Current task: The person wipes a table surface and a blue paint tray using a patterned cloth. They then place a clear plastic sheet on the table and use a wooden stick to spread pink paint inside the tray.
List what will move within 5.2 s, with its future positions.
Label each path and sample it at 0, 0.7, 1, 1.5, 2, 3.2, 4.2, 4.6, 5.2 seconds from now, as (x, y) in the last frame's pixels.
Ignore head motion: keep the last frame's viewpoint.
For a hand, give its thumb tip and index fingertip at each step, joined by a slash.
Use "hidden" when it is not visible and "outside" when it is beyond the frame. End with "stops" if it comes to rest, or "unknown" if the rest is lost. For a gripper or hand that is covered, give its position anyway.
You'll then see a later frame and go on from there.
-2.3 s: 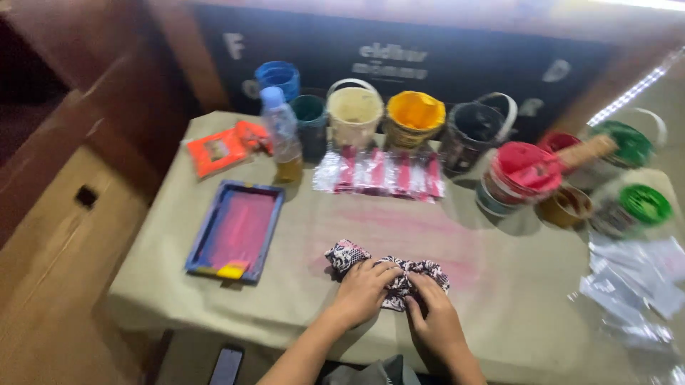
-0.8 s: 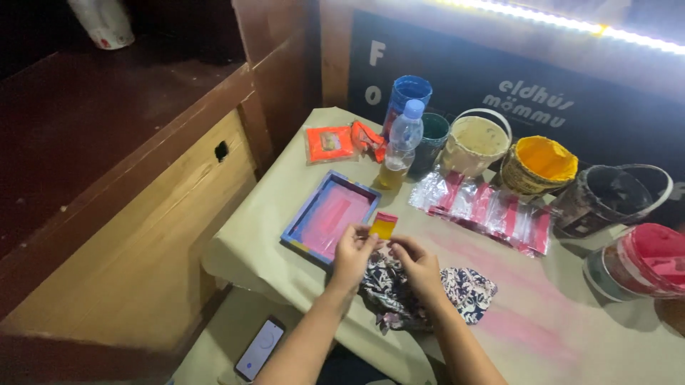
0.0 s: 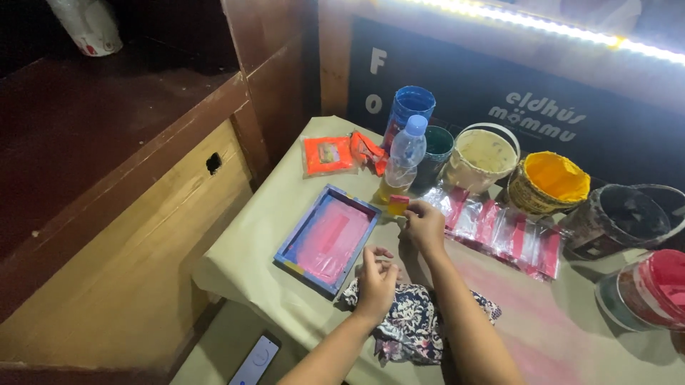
black and white patterned cloth: (415, 319) (415, 319) (415, 319) (438, 341) (483, 325) (571, 373) (581, 365) (573, 363) (545, 345)
blue screen-printing frame tray: (329, 240) (329, 240) (329, 240) (332, 238) (403, 293) (489, 325) (496, 328) (492, 318) (494, 318)
left hand: (393, 266)/(387, 255) (397, 269)/(394, 259) (353, 279)/(359, 276) (361, 271)/(326, 208) (412, 341)/(381, 252) (432, 314)/(467, 265) (435, 306)/(471, 275) (443, 276)/(457, 261) (455, 288)/(461, 268)
right hand: (409, 213)/(402, 207) (407, 211)/(408, 205) (382, 298)/(370, 277) (394, 332)/(391, 323) (482, 288)/(473, 274) (566, 323)/(558, 318) (590, 319)/(585, 311) (575, 310)/(569, 304) (484, 288)/(483, 282)

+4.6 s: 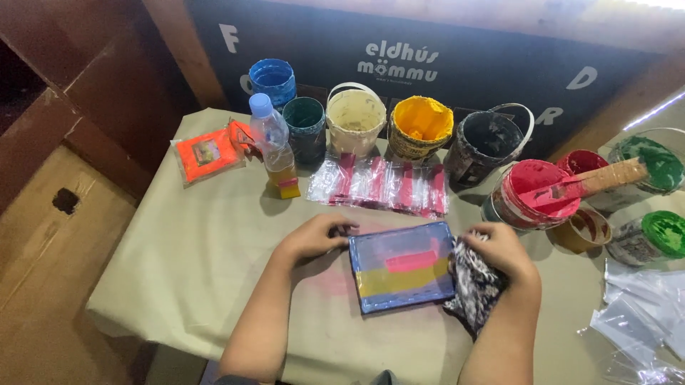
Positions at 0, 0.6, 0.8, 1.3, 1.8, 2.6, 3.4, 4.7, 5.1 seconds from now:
black and white patterned cloth: (475, 282) (452, 274) (446, 272) (444, 279) (452, 274) (441, 279) (446, 282) (446, 294) (437, 290)
left hand: (348, 245)/(358, 226) (359, 253)/(364, 231) (363, 251)/(364, 233) (360, 249)/(364, 229) stops
right hand: (466, 237)/(463, 233) (392, 242)/(391, 236) (377, 243)/(373, 238) (431, 233)/(429, 229) (384, 238)/(381, 232) (395, 238)/(386, 231) (391, 246)/(371, 244) (443, 248)/(421, 245) (425, 247)/(404, 247)

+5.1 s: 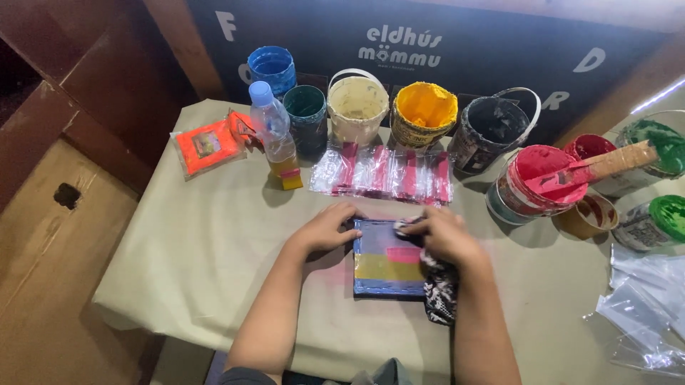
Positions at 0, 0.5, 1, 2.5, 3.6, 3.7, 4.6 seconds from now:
black and white patterned cloth: (439, 278) (432, 278) (440, 283) (439, 290) (454, 296) (451, 300) (452, 310)
right hand: (426, 236)/(404, 236) (407, 245)/(387, 248) (429, 246)/(412, 251) (423, 254)/(398, 256) (467, 255)/(441, 246) (465, 268)/(438, 252) (459, 291)/(441, 270)

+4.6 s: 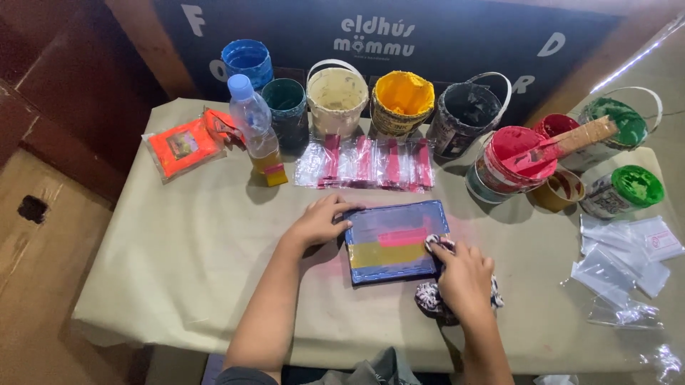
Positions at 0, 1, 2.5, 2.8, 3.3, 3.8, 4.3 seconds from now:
black and white patterned cloth: (444, 287) (446, 284) (451, 299) (452, 308) (465, 292) (428, 290) (478, 310)
left hand: (354, 225)/(361, 206) (352, 223)/(361, 206) (358, 213)/(366, 207) stops
right hand: (449, 268)/(431, 250) (444, 245)/(427, 229) (462, 268)/(444, 239) (467, 290)/(446, 260) (445, 281)/(434, 246) (384, 293)/(356, 266) (454, 302)/(434, 264)

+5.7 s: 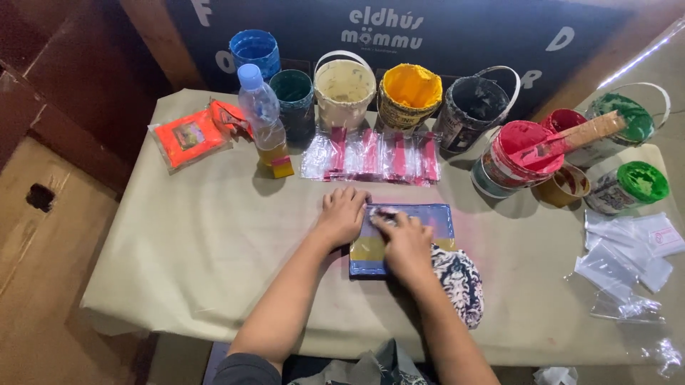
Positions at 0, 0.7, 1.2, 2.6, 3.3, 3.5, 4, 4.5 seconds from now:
black and white patterned cloth: (449, 274) (440, 269) (468, 271) (486, 298) (471, 289) (469, 291) (482, 284) (491, 283)
right hand: (395, 240)/(375, 222) (382, 236)/(370, 210) (453, 240)/(438, 217) (463, 271)/(450, 260) (495, 260)/(478, 255) (457, 243)/(461, 242) (447, 231)/(444, 225) (444, 236)/(434, 235)

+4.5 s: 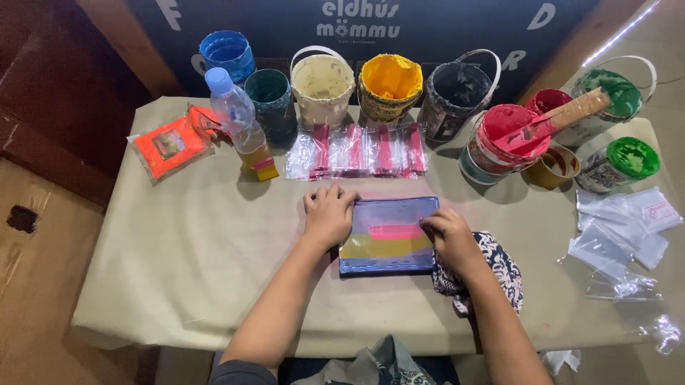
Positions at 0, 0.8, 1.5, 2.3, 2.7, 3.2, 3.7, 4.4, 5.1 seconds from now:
black and white patterned cloth: (482, 271) (484, 271) (485, 273) (488, 275) (449, 253) (484, 251) (436, 238) (468, 243) (423, 241)
right hand: (433, 226)/(422, 226) (427, 227)/(420, 230) (426, 230)/(421, 233) (434, 229)/(427, 228) (377, 232)/(370, 229) (437, 226)/(429, 216) (376, 232)/(359, 216) (416, 220)/(406, 203) (365, 256)/(344, 251)

